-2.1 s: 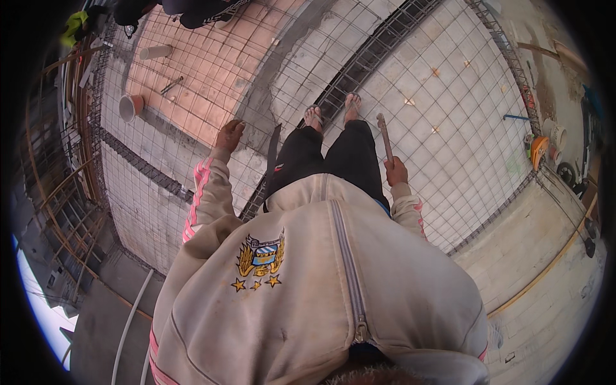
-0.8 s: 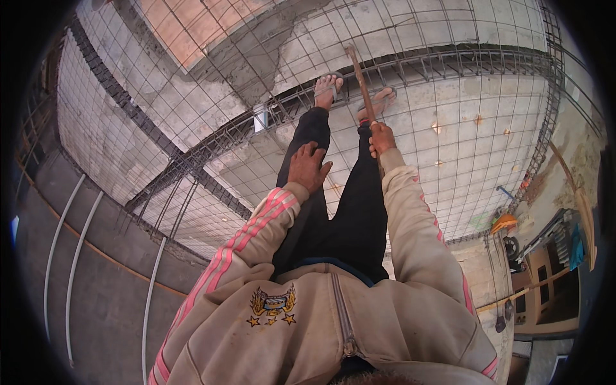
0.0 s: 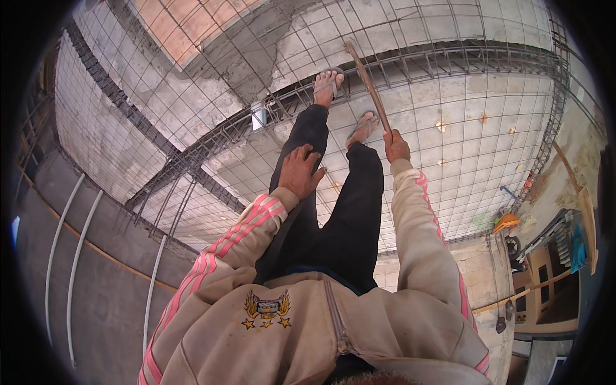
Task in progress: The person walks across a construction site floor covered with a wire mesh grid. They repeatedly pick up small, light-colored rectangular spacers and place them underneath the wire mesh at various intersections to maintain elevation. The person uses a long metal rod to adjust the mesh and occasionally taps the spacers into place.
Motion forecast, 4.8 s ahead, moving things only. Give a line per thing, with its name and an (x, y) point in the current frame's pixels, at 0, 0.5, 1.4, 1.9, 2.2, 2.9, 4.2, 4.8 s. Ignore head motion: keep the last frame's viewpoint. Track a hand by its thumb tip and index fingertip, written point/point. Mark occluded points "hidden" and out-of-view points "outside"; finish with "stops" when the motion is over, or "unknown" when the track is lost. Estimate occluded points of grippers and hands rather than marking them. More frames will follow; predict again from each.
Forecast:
long rusty metal rod: (376, 99) (374, 97) (375, 95) (381, 121) (385, 138) (344, 140) (306, 141) (307, 136)
left hand: (323, 170)/(318, 156) (328, 179)/(322, 165) (336, 185)/(329, 173) (340, 185)/(332, 175) (338, 184)/(330, 173) (295, 205)/(290, 199) stops
right hand: (386, 131)/(391, 136) (385, 135)/(391, 139) (388, 131)/(393, 136) (399, 163)/(403, 167) (402, 179)/(406, 182) (362, 164)/(368, 167) (306, 155)/(313, 156) (309, 156)/(315, 157)

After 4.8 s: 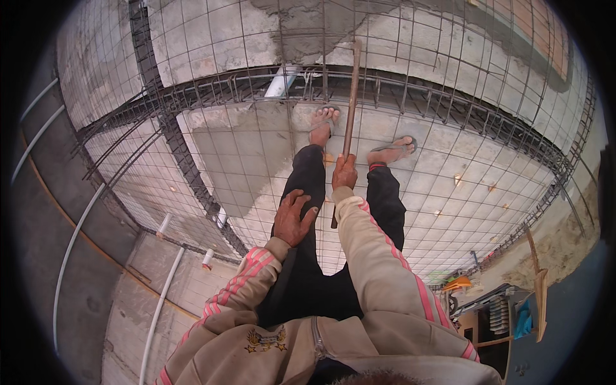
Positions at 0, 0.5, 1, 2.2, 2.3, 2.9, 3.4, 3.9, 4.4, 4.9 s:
long rusty metal rod: (348, 130) (358, 133) (429, 181) (393, 264) (399, 262) (445, 257) (457, 239) (455, 245) (477, 225) (479, 194)
left hand: (315, 211)/(308, 197) (316, 209)/(309, 196) (285, 187)/(278, 174) (515, 171)/(509, 142) (539, 159)/(532, 133) unknown
right hand: (340, 155)/(346, 159) (351, 135)/(352, 144) (423, 220)/(425, 218) (380, 279)/(374, 280) (386, 276)/(378, 279) (424, 280)/(406, 279) (445, 252)/(432, 252) (445, 252)/(444, 245) (487, 220)/(493, 218) (492, 188)/(491, 172)

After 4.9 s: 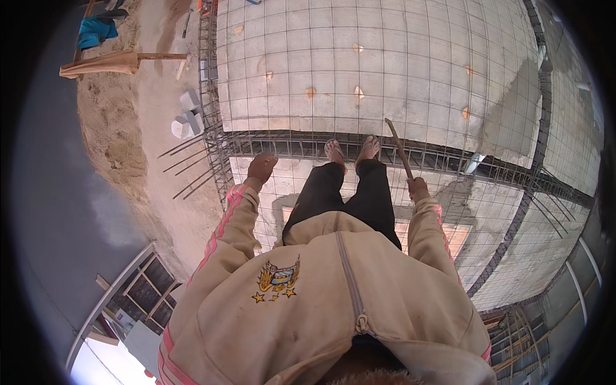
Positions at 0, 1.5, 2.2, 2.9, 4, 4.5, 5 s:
long rusty metal rod: (403, 157) (389, 140) (384, 147) (387, 146) (379, 148) (387, 130) (385, 134)
left hand: (276, 158)/(274, 154) (333, 72)/(325, 71) (331, 68)/(322, 72) (326, 68)/(319, 72) (328, 71)/(323, 74) (326, 81)/(322, 85) (333, 74)/(335, 81)
right hand: (409, 178)/(411, 184) (388, 175)/(390, 176) (382, 181)/(384, 183) (384, 178)/(385, 181) (385, 180)/(387, 182) (387, 144)/(386, 143) (325, 103)/(329, 105)

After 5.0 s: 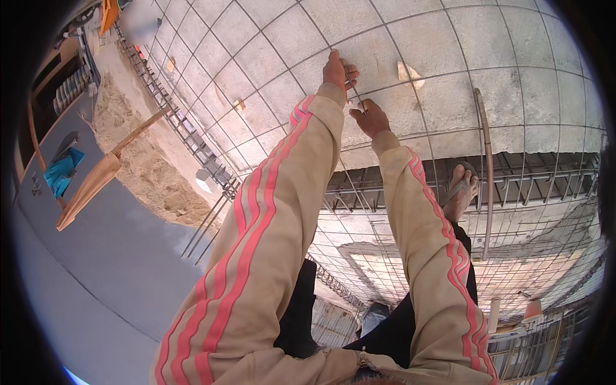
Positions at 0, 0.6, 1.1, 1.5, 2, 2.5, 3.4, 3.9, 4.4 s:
long rusty metal rod: (489, 166) (489, 166) (489, 166) (489, 166) (489, 166) (489, 166) (488, 159) (486, 153) (527, 220)
left hand: (333, 51)/(347, 62) (322, 55)/(340, 67) (318, 62)/(336, 73) (330, 54)/(346, 66) (332, 53)/(348, 65) (328, 51)/(347, 68) (330, 55)/(350, 65) (300, 91)/(321, 98) (262, 219)/(264, 216)
right hand: (349, 114)/(360, 111) (347, 117)/(359, 120) (345, 122)/(361, 124) (354, 114)/(365, 117) (393, 31)/(399, 41) (397, 34)/(403, 42) (483, 147)/(493, 138) (484, 173)/(489, 157) (513, 238)/(516, 234)

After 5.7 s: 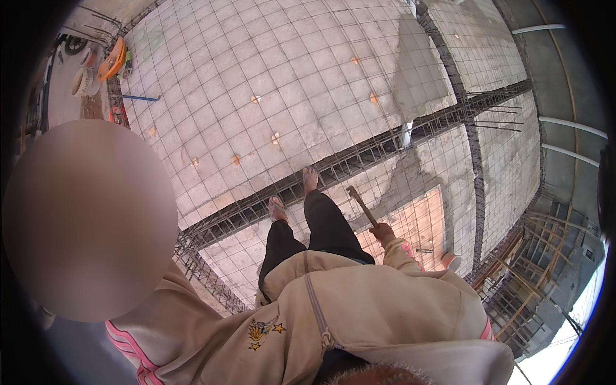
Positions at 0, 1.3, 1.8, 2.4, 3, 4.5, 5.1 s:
long rusty metal rod: (367, 212) (388, 203) (395, 218) (381, 148) hidden outside outside
right hand: (369, 230)/(375, 231) (372, 218)/(376, 222) (376, 231)/(378, 237) (365, 187)/(368, 193) (374, 146)/(377, 154) (368, 35)/(368, 39) (376, 14)/(378, 20)

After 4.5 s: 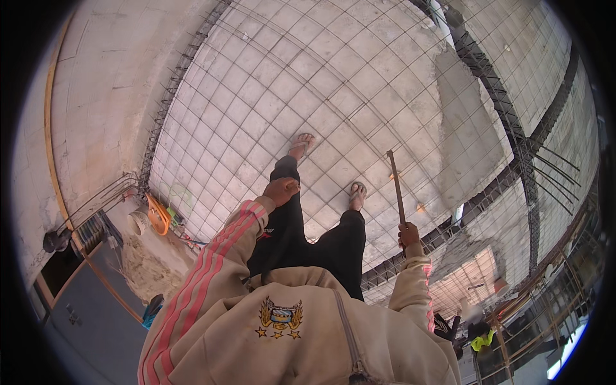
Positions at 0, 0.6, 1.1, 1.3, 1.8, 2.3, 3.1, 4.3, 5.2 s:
long rusty metal rod: (398, 194) (396, 176) (402, 172) (406, 174) (404, 181) (392, 173) (396, 169) (364, 188) (352, 184)
left hand: (300, 189)/(297, 186) (292, 183)/(292, 178) (296, 181)/(293, 175) (302, 176)/(301, 169) (312, 147)/(310, 142) (305, 133)/(303, 131) (330, 93)/(330, 89) (333, 79)/(336, 74) (333, 81)/(335, 75)
right hand: (399, 225)/(399, 227) (405, 209)/(408, 215) (412, 204)/(414, 210) (416, 206)/(419, 212) (411, 220)/(412, 225) (390, 214)/(390, 217) (388, 203)/(390, 207) (336, 226)/(336, 231) (332, 220)/(335, 223)

